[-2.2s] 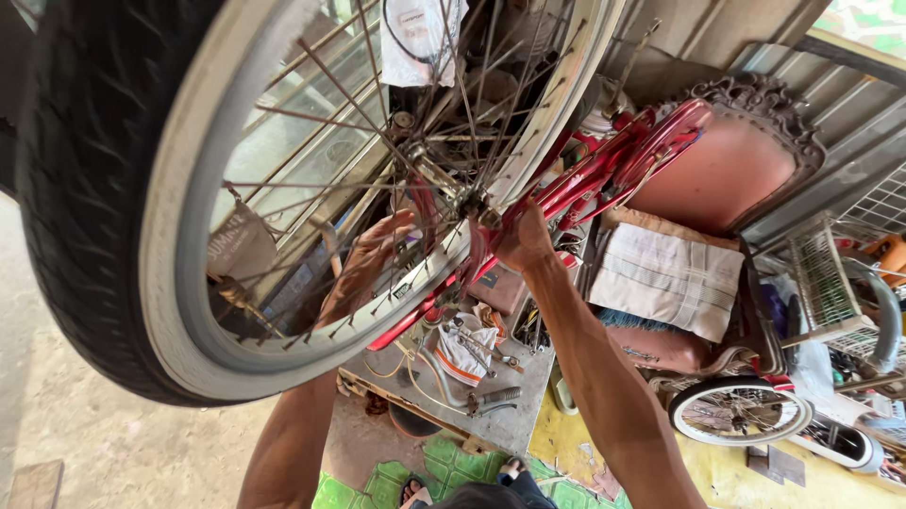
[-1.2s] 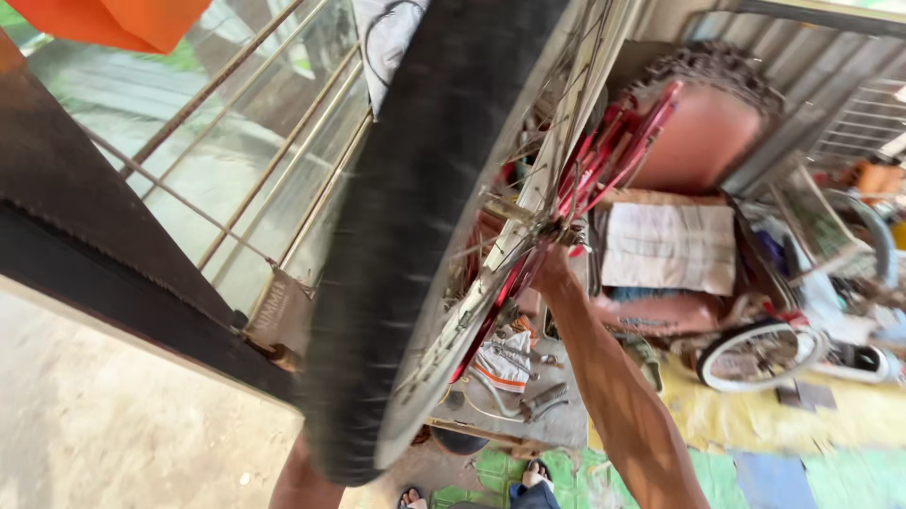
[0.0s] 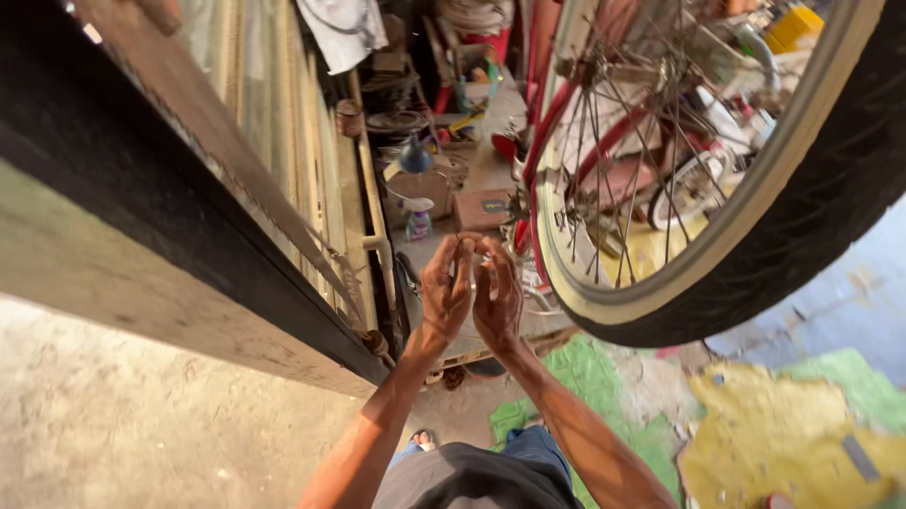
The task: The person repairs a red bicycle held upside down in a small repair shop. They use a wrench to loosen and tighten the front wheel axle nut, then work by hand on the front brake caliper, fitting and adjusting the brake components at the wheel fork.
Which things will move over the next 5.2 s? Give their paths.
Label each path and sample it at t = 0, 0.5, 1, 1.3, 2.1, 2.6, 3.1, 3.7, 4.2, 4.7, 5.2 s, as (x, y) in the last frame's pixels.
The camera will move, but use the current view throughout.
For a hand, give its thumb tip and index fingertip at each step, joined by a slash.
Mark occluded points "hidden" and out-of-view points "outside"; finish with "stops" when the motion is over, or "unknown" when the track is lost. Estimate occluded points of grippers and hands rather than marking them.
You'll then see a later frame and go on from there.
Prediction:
thin brake cable: hidden (481, 334) (491, 335) (490, 333) (493, 333) (495, 333) (497, 332) (519, 309) (521, 309) (500, 328) (499, 335)
left hand: (469, 243)/(475, 239) (490, 222)/(493, 215) (506, 223)/(504, 226) (501, 229)/(500, 230) (505, 244)/(504, 248) (499, 244)/(497, 246) (510, 243)/(514, 260) (504, 231)/(511, 238) (511, 228)/(511, 240) (511, 245)/(510, 251) (515, 247)/(510, 253)
right hand: (482, 264)/(489, 240) (535, 268)/(536, 260) (512, 249)/(513, 244) (513, 257)/(514, 251) (507, 266)/(506, 250) (506, 266)/(508, 249) (524, 267)/(518, 252) (498, 346)/(498, 303) (485, 330)/(493, 298) (511, 348)/(514, 346) (519, 254)/(517, 245)

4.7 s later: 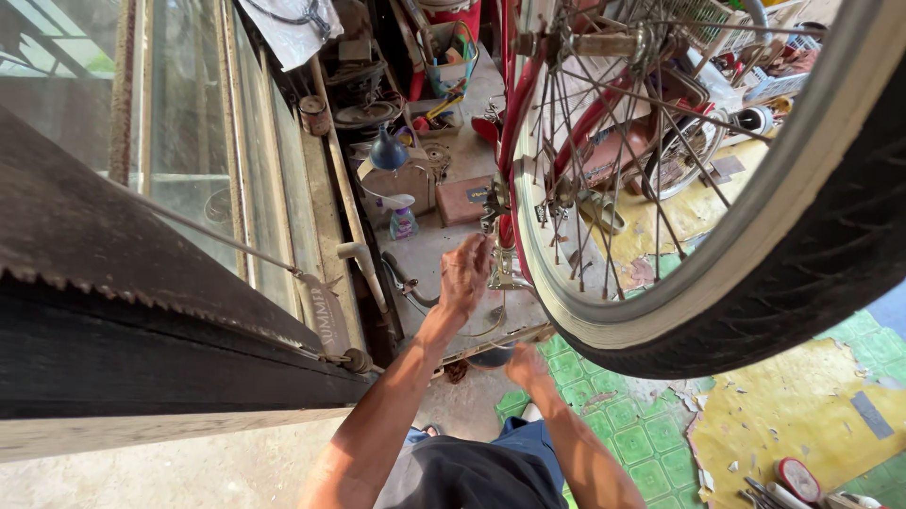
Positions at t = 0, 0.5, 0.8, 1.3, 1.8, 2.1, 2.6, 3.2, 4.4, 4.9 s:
left hand: (491, 240)/(491, 246) (495, 241)/(491, 248) (493, 234)/(490, 241) (492, 235)/(490, 231) (491, 234)/(489, 232) (490, 233)/(487, 225) (491, 231)/(492, 224) (488, 229)/(485, 219) (486, 220)/(486, 215) (492, 218)/(483, 211)
right hand: (504, 345)/(507, 342) (501, 248)/(498, 238) (501, 247)/(499, 235) (497, 240)/(497, 232) (499, 246)/(496, 235) (497, 243)/(495, 233) (492, 243)/(490, 233) (493, 233)/(488, 226) (492, 237)/(500, 215) (475, 233)/(494, 212)

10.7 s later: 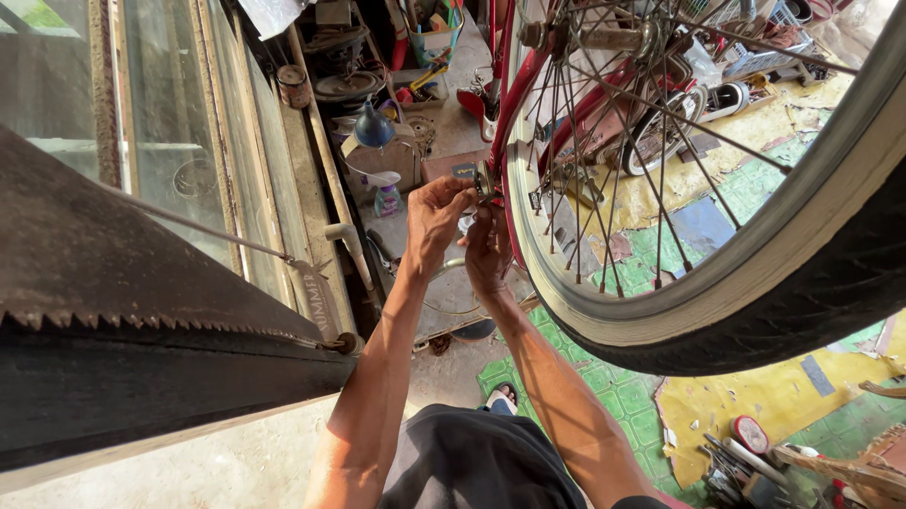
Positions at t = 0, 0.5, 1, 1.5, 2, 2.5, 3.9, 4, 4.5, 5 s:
thin brake cable: (452, 312) (447, 311) (445, 315) (443, 319) (444, 318) (471, 308) (447, 309) stops
right hand: (479, 212)/(481, 199) (464, 214)/(474, 199) (475, 200)/(491, 196) (480, 197)/(491, 196) (476, 223)/(485, 218) (438, 315)/(442, 312) (478, 215)/(481, 207) (478, 216)/(481, 209) (481, 217)/(490, 208) (480, 217)/(488, 207)

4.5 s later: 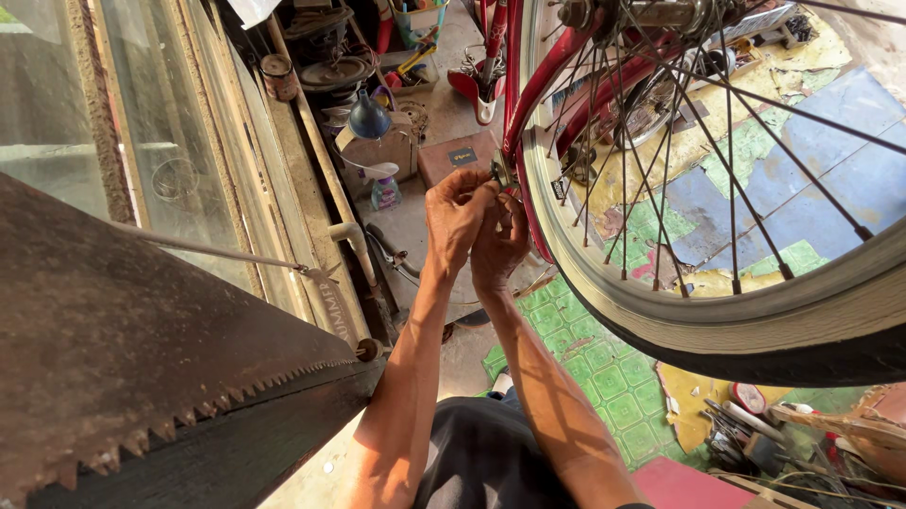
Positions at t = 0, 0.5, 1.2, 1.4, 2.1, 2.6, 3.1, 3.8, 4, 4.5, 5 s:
right hand: (491, 204)/(500, 195) (491, 205)/(499, 194) (502, 188)/(496, 189) (503, 186)/(497, 187) (501, 186)/(493, 189) (490, 201)/(496, 193) (492, 199)/(496, 190) (501, 198)/(512, 186) stops

